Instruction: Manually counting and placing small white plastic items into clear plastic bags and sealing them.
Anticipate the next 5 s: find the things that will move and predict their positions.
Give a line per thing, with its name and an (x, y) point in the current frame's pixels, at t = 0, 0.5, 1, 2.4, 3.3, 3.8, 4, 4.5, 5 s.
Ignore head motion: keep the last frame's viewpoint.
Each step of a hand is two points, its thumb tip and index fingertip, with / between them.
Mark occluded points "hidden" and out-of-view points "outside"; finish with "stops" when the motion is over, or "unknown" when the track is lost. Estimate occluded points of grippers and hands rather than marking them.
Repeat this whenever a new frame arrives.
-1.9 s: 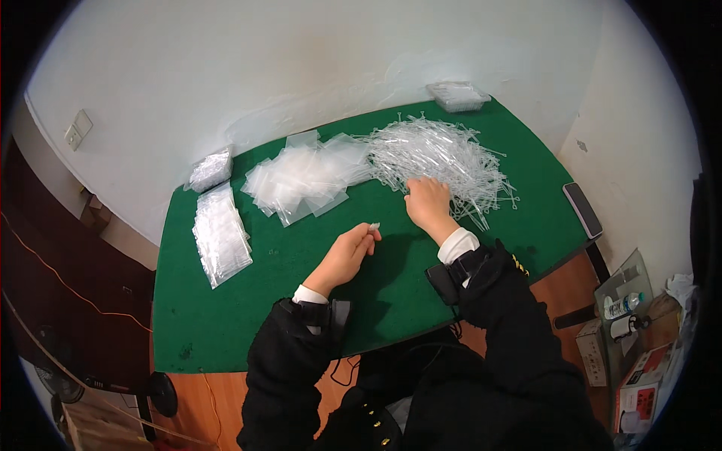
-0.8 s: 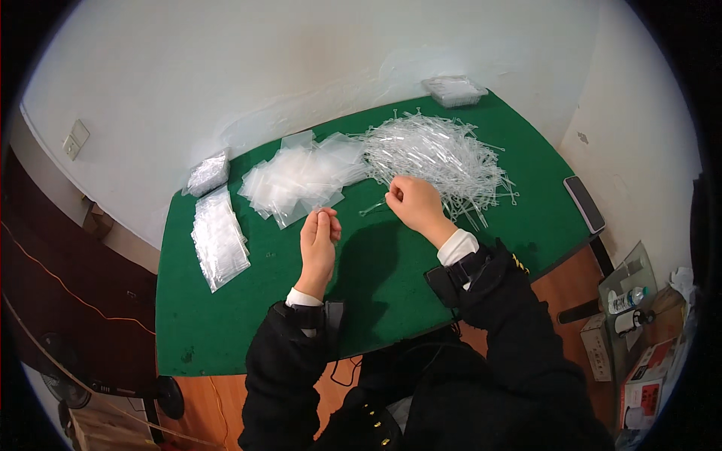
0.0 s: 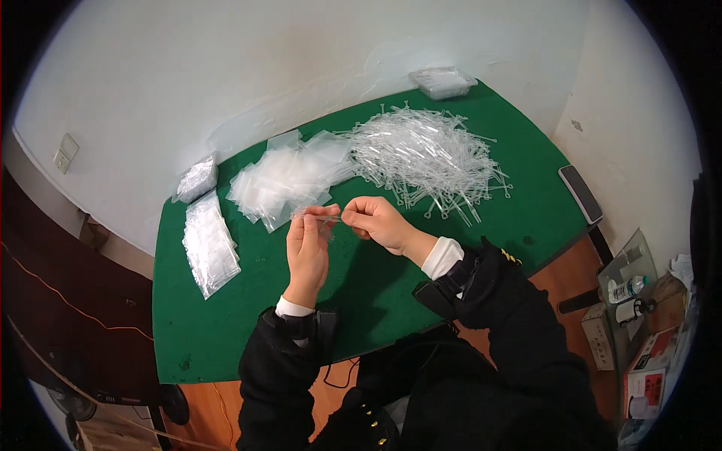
bundle of clear plastic ties: (312, 221) (311, 222) (314, 221) (295, 217) (326, 217) (332, 227) (314, 234) (319, 236) (314, 222)
single clear plastic tie: hidden hidden hidden (371, 191) (339, 224) (340, 231) hidden hidden hidden
left hand: (307, 215)/(323, 209) (305, 217)/(321, 208) (311, 219)/(327, 214) (294, 215)/(304, 215) (323, 216)/(339, 215) (331, 227)/(345, 229) (313, 231)/(325, 230) (313, 231)/(326, 230) (317, 223)/(327, 224)
right hand: (340, 217)/(345, 224) (334, 224)/(343, 236) (331, 234)/(338, 245) (387, 199)/(394, 199) (347, 232)/(345, 234) (346, 244)/(348, 251) (360, 232)/(362, 224) (400, 200)/(394, 183) (400, 198)/(397, 191)

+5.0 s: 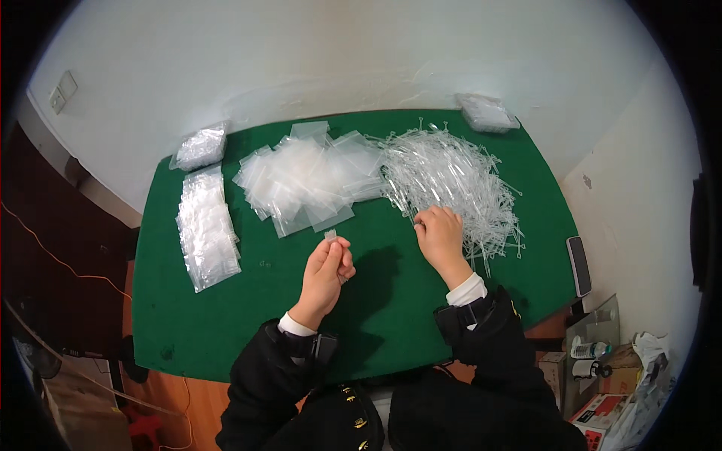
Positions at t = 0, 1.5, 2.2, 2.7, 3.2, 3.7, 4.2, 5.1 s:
bundle of clear plastic ties: (333, 240) (341, 241) (336, 237) (325, 235) (335, 243) (343, 255) (343, 254) (368, 261)
single clear plastic tie: hidden hidden (398, 241) (382, 264) (357, 248) (352, 259) (351, 256) hidden
left hand: (336, 242)/(347, 246) (344, 247)/(356, 247) (341, 242)/(353, 243) (329, 238)/(342, 237) (337, 244)/(349, 247) (341, 253)/(357, 255) (344, 255)/(355, 262) (366, 268)/(370, 262)
right hand: (419, 227)/(419, 220) (426, 225)/(425, 221) (409, 241)/(408, 236) (375, 272)/(372, 265) (367, 268)/(365, 278) (360, 272)/(360, 282) (357, 274)/(360, 284) (367, 268)/(372, 262)

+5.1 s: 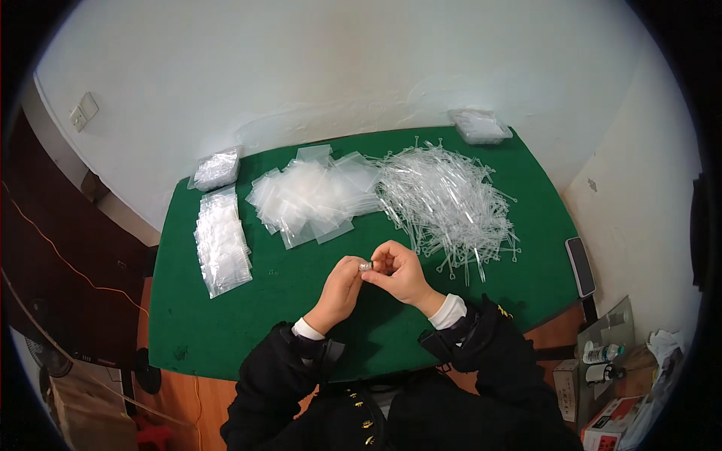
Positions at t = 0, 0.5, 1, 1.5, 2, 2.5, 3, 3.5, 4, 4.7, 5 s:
bundle of clear plastic ties: (365, 267) (367, 268) (368, 266) (348, 253) (335, 244) (326, 243) (317, 242) (315, 246) (319, 248) (325, 251) (330, 256)
clear zip bag: (315, 156) (315, 156) (315, 156) (315, 156) (315, 156) (316, 158) (332, 188) (373, 272) (363, 271) stops
left hand: (364, 274)/(368, 269) (366, 278)/(370, 271) (370, 276)/(370, 270) (354, 257)/(360, 258) (335, 245)/(343, 242) unknown
right hand: (364, 273)/(369, 268) (365, 274)/(368, 270) (365, 271)/(368, 270) (355, 218)/(357, 209) (323, 172)/(325, 164) (315, 183)/(312, 174) (367, 218)/(343, 207) (419, 278)/(415, 266) (362, 284)/(367, 263) (353, 284)/(358, 253) (352, 283)/(358, 253)

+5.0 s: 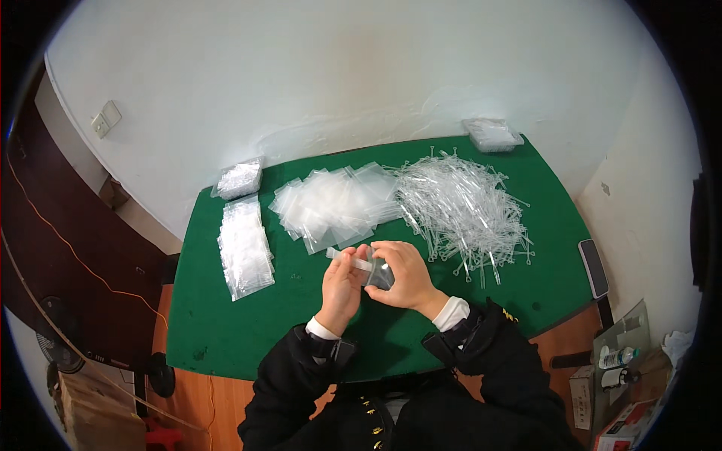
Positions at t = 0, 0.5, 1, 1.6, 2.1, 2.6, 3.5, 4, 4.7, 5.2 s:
bundle of clear plastic ties: (351, 260) (364, 260) (388, 290) (390, 295) (379, 288) (384, 277) (375, 273) stops
clear zip bag: (381, 271) (384, 282) (389, 305) (389, 305) (373, 295) (380, 276) (373, 271) stops
left hand: (344, 253)/(354, 250) (366, 260)/(374, 258) (392, 292)/(396, 292) (376, 302)/(376, 294) (378, 272)/(376, 264) (365, 263)/(362, 256) (376, 270)/(379, 264) (377, 273)/(379, 266) (375, 271)/(378, 266) (368, 272)/(357, 250)
right hand: (372, 286)/(379, 256) (376, 273)/(385, 237) (384, 271)/(380, 272) (386, 277)/(383, 273) (392, 274)/(387, 264) (406, 247)/(400, 243) (383, 274)/(383, 267) (387, 267)/(388, 264) (388, 268)/(390, 267) (391, 275)/(392, 271)

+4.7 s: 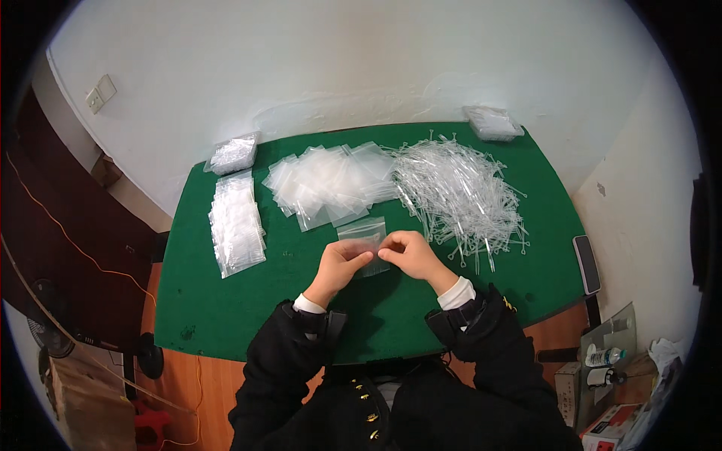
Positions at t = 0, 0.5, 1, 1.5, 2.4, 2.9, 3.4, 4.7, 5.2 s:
bundle of clear plastic ties: (368, 250) (371, 252) (373, 261) (375, 262) (383, 255) (378, 257) (378, 275) (373, 287) (375, 290)
clear zip bag: (364, 246) (367, 246) (372, 256) (371, 257) (382, 249) (375, 251) (377, 269) (372, 283) (374, 286)
left hand: (369, 252)/(371, 246) (362, 253)/(351, 229) (358, 264)/(357, 246) (347, 261)/(344, 246) (368, 252)/(359, 226) (365, 254)/(355, 232) (362, 271)/(353, 234) (367, 260)/(365, 256) (369, 261)/(366, 258)
right hand: (382, 249)/(384, 249) (384, 256)/(385, 252) (389, 263)/(383, 239) (393, 267)/(388, 243) (377, 251)/(381, 230) (379, 254)/(373, 235) (390, 258)/(390, 234) (379, 257)/(382, 254) (377, 257)/(380, 256)

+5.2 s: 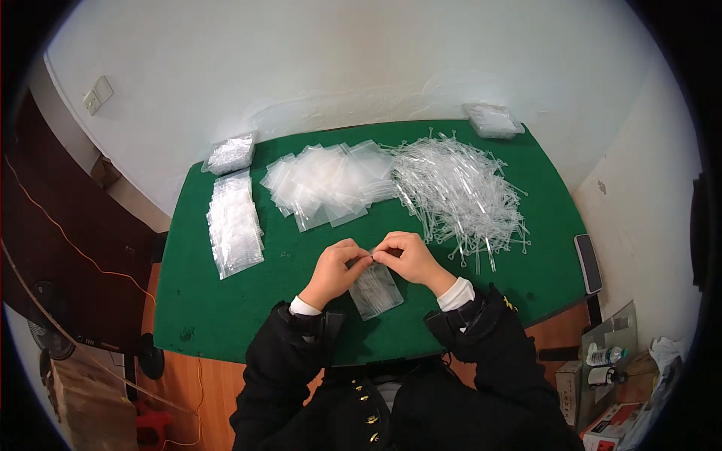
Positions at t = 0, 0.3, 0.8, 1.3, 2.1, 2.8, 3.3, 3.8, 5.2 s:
bundle of clear plastic ties: (375, 290) (376, 292) (385, 285) (385, 274) (386, 283) (384, 275) (377, 292) (378, 281) (388, 272)
clear zip bag: (373, 286) (375, 289) (383, 282) (384, 271) (385, 280) (384, 273) (376, 288) (378, 278) (387, 269)
right hand: (377, 257)/(380, 255) (378, 255)/(380, 255) (380, 250)/(383, 250) (387, 241)/(391, 241) (380, 254)/(384, 252) (389, 245)/(392, 243) (378, 255)/(380, 253) (384, 245)/(387, 244) (388, 236)/(390, 238)

